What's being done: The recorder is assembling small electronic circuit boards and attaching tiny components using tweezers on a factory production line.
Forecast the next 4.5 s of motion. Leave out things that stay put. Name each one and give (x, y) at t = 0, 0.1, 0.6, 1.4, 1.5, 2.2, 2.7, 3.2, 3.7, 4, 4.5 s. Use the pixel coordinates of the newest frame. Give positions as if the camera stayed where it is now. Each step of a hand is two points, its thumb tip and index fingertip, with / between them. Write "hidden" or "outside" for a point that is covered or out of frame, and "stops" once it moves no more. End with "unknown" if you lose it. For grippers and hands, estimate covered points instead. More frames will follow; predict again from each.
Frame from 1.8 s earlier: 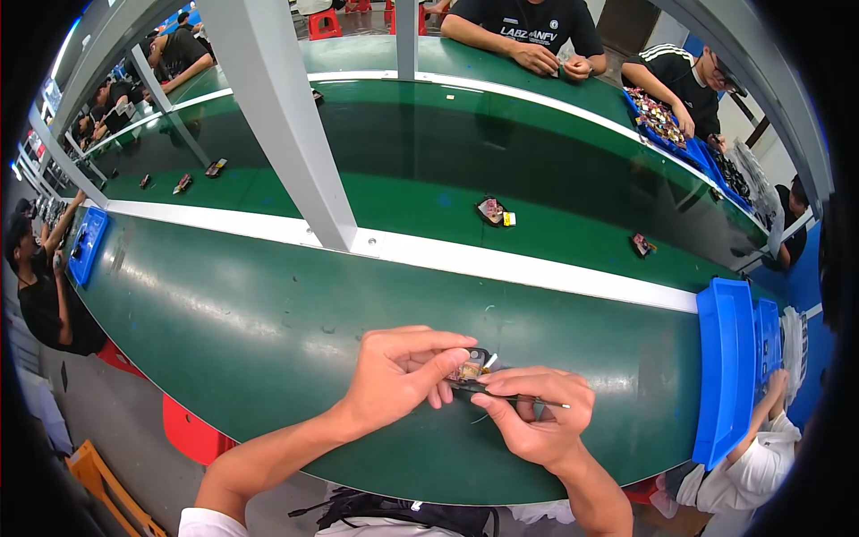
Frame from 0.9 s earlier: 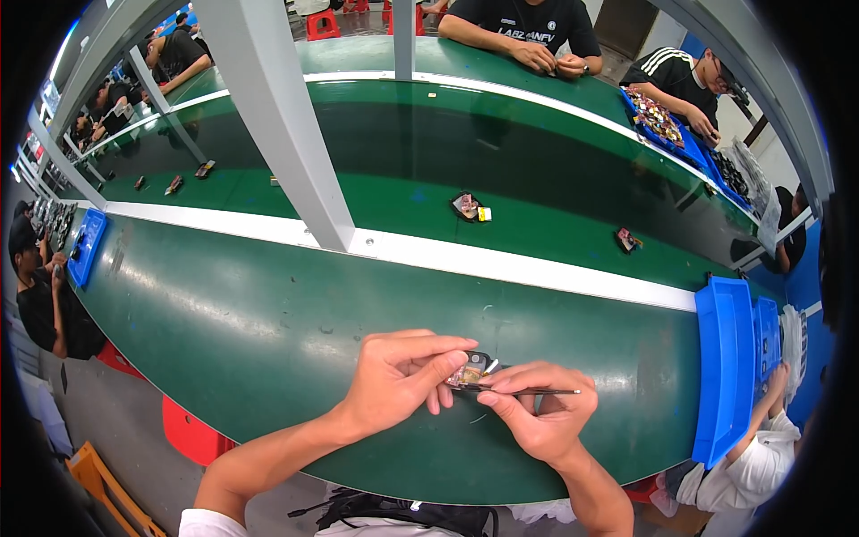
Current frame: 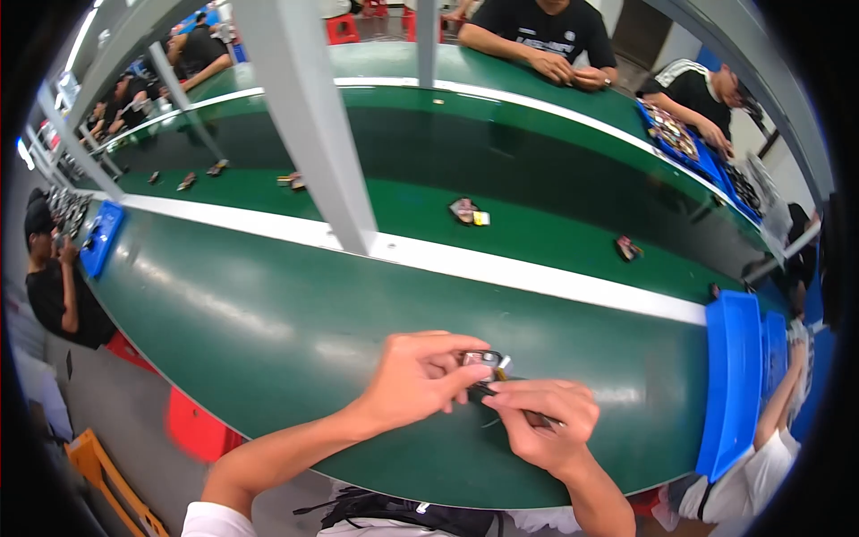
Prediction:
black tweezers: (529, 412) (530, 419) (568, 362) (556, 353) (552, 351) (565, 347) (565, 345) (566, 344) (566, 342) (580, 349) (570, 350)
small black circuit board module with battery: (482, 369) (492, 374) (504, 293) (491, 218) stops
small black circuit board module with battery: (217, 168) (217, 168) (217, 168) (217, 168) (217, 168) (217, 168) (217, 168) (217, 168) (201, 174) (204, 174) (333, 297)
left hand: (481, 363)/(488, 350) (491, 367)/(497, 352) (508, 284)/(500, 278) (501, 259)/(504, 233) (479, 300)/(481, 289) (180, 210)/(176, 211) (193, 184)/(179, 176) (189, 180)/(179, 164) (204, 175)/(196, 167) (205, 179)/(190, 166) (314, 298)/(308, 262)
right hand: (499, 398)/(501, 399) (507, 402)/(504, 403) (541, 356)/(554, 358) (535, 346)/(548, 345) (534, 346)/(544, 341) (548, 345)/(556, 336) (577, 349)/(584, 341) (575, 348)/(582, 342) (567, 346)/(575, 338) (562, 344)/(571, 337) (551, 342)/(563, 338)

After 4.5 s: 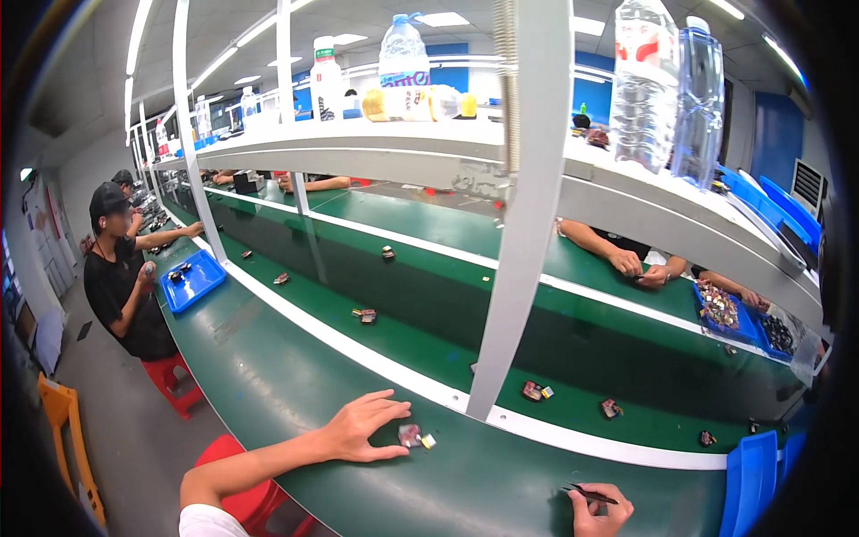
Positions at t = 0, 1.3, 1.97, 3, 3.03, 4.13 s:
small black circuit board module with battery: (411, 435) (484, 458) stops
small black circuit board module with battery: (365, 315) (350, 310) (339, 320) outside stops
small black circuit board module with battery: (475, 368) (475, 368) (475, 368) (425, 351) (424, 354) (566, 493)
left hand: (399, 433)/(403, 406) (352, 318)/(343, 305) (342, 311)/(338, 310) (412, 342)/(410, 345) (410, 344)/(409, 347) (504, 473)/(517, 454)

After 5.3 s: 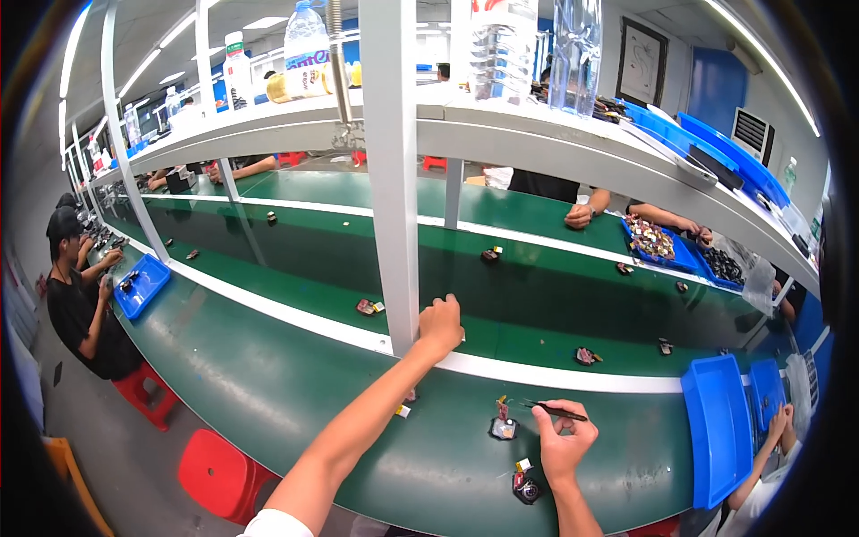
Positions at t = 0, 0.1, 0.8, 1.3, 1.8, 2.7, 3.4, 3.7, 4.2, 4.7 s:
black tweezers: (558, 412) (559, 410) (547, 404) (521, 429) (521, 428) (523, 425) (525, 436) (525, 438) (523, 439) (515, 457)
small black circuit board module with battery: (458, 334) (457, 337) (485, 402) (486, 389) (487, 392) (489, 401) (491, 409) (491, 410) (491, 411) (489, 417)
left hand: (455, 322)/(447, 311) (455, 323)/(451, 317) (472, 412)/(481, 407) (468, 418)/(473, 407) (468, 420)/(473, 407) (471, 424)/(479, 410) (474, 424)/(485, 416) (473, 425)/(484, 413) (473, 422)/(484, 412) (476, 431)/(484, 414)
right hand: (537, 409)/(548, 406) (538, 407)/(549, 405) (523, 408)/(532, 402) (499, 432)/(508, 426) (498, 430)/(507, 423) (502, 431)/(507, 425) (498, 438)/(508, 434) (498, 440)/(508, 434) (498, 441)/(508, 436) (497, 448)/(497, 446)

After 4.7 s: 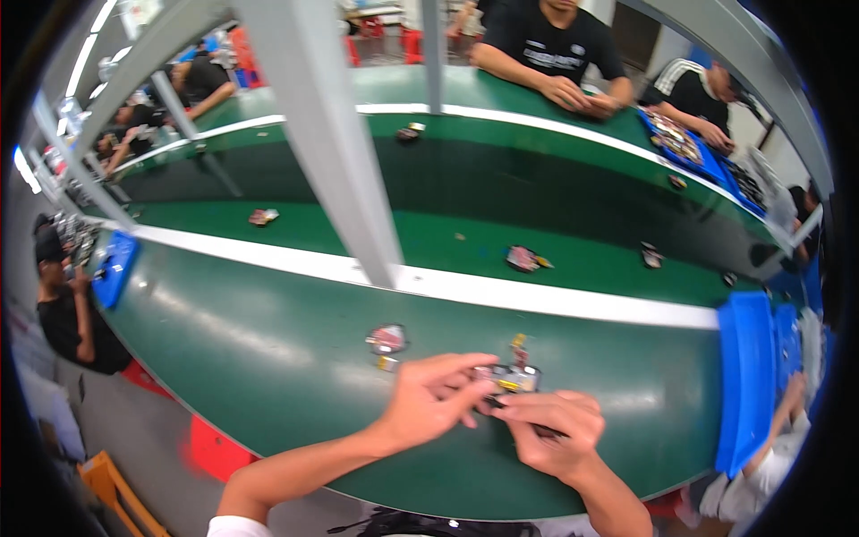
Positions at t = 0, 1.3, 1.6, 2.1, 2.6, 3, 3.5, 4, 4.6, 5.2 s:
black tweezers: (534, 426) (574, 358) (583, 357) (587, 350) (596, 348) (588, 366) (574, 374) (570, 368) (577, 357) (578, 357)
small black circuit board module with battery: (499, 384) (431, 204) stops
small black circuit board module with battery: (523, 258) (495, 250) (506, 260) (505, 360) (514, 369) (509, 365) (502, 362) (519, 365) (525, 360) (527, 360)
left hand: (484, 385)/(494, 360) (495, 238)/(474, 244) (504, 244)/(489, 245) (502, 342)/(501, 338) (511, 352)/(512, 345) (506, 346)/(504, 342) (496, 350)/(498, 342) (505, 356)/(506, 350) stops
right hand: (510, 411)/(511, 413) (550, 355)/(562, 350) (556, 355)/(568, 347) (571, 353)/(582, 345) (589, 347)/(598, 337) (564, 367)/(577, 360) (542, 378)/(562, 367) (543, 372)/(558, 363) (554, 360)/(562, 351) (554, 365)/(563, 356)

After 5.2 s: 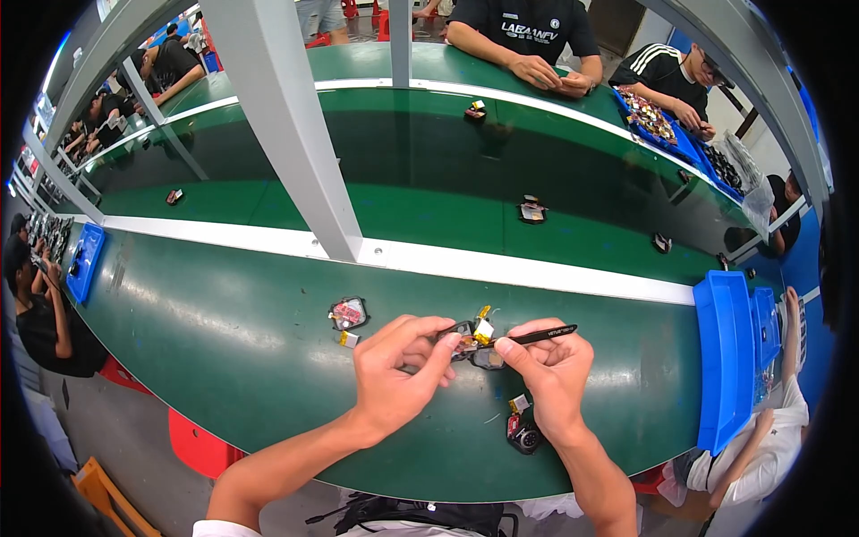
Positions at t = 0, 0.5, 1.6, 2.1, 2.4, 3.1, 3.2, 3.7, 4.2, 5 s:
black tweezers: (530, 337) (527, 338) (539, 363) (540, 366) (541, 367) (549, 361) (547, 367) (554, 374) (542, 405) (553, 399)
small black circuit board module with battery: (464, 340) (466, 339) (482, 354) (490, 359) (493, 360) (499, 354) (502, 354) (516, 353) (521, 360) (549, 353)
left hand: (450, 339)/(451, 324) (450, 344)/(450, 325) (456, 342)/(472, 328) (465, 346)/(480, 333) (471, 347)/(487, 336) (474, 342)/(490, 332) (475, 341)/(491, 331) (488, 341)/(503, 331) (503, 349)/(501, 334) (504, 335)/(503, 322)
right hand: (503, 346)/(512, 335) (503, 342)/(511, 332) (500, 364)/(513, 357) (503, 371)/(515, 369) (505, 371)/(514, 367) (514, 367)/(529, 356) (513, 370)/(529, 360) (522, 373)/(535, 367) (523, 381)/(520, 386) (531, 375)/(530, 377)

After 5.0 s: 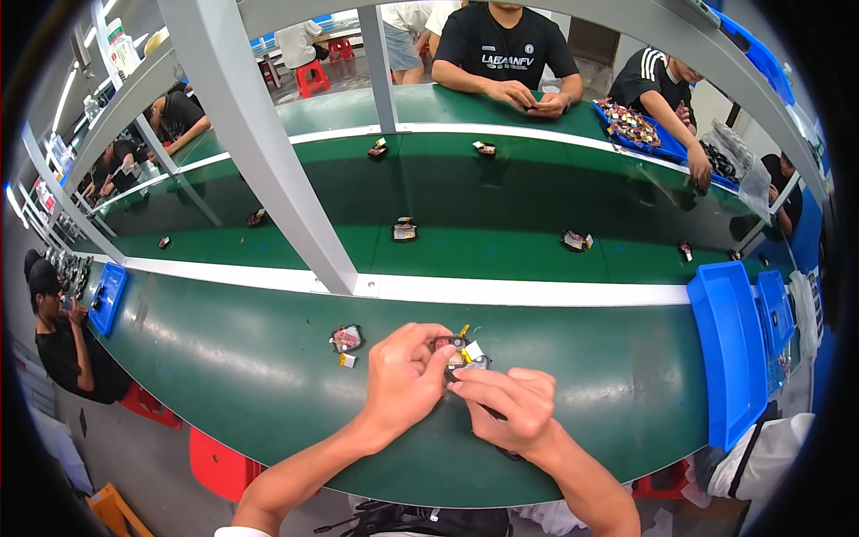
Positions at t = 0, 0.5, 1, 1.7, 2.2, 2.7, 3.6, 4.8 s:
black tweezers: (494, 409) (517, 347) (529, 357) (540, 354) (553, 343) (543, 351) (575, 344) (601, 360)
small black circuit board module with battery: (455, 357) (458, 247) (456, 240) stops
small black circuit board module with battery: (404, 231) (404, 231) (413, 224) (426, 214) (452, 353) (481, 350) (532, 345) (575, 347)
left hand: (448, 348)/(446, 337) (462, 244)/(459, 243) (400, 225)/(394, 221) (434, 206)/(427, 206) (464, 340)/(466, 331) (473, 353)/(475, 341) (509, 351)/(511, 337) (545, 353)/(544, 334)
right hand: (474, 386)/(463, 386) (496, 341)/(507, 339) (505, 350)/(515, 347) (517, 344)/(524, 343) (526, 354)/(541, 342) (518, 360)/(531, 349) (550, 353)/(558, 345) (574, 364)/(585, 358)

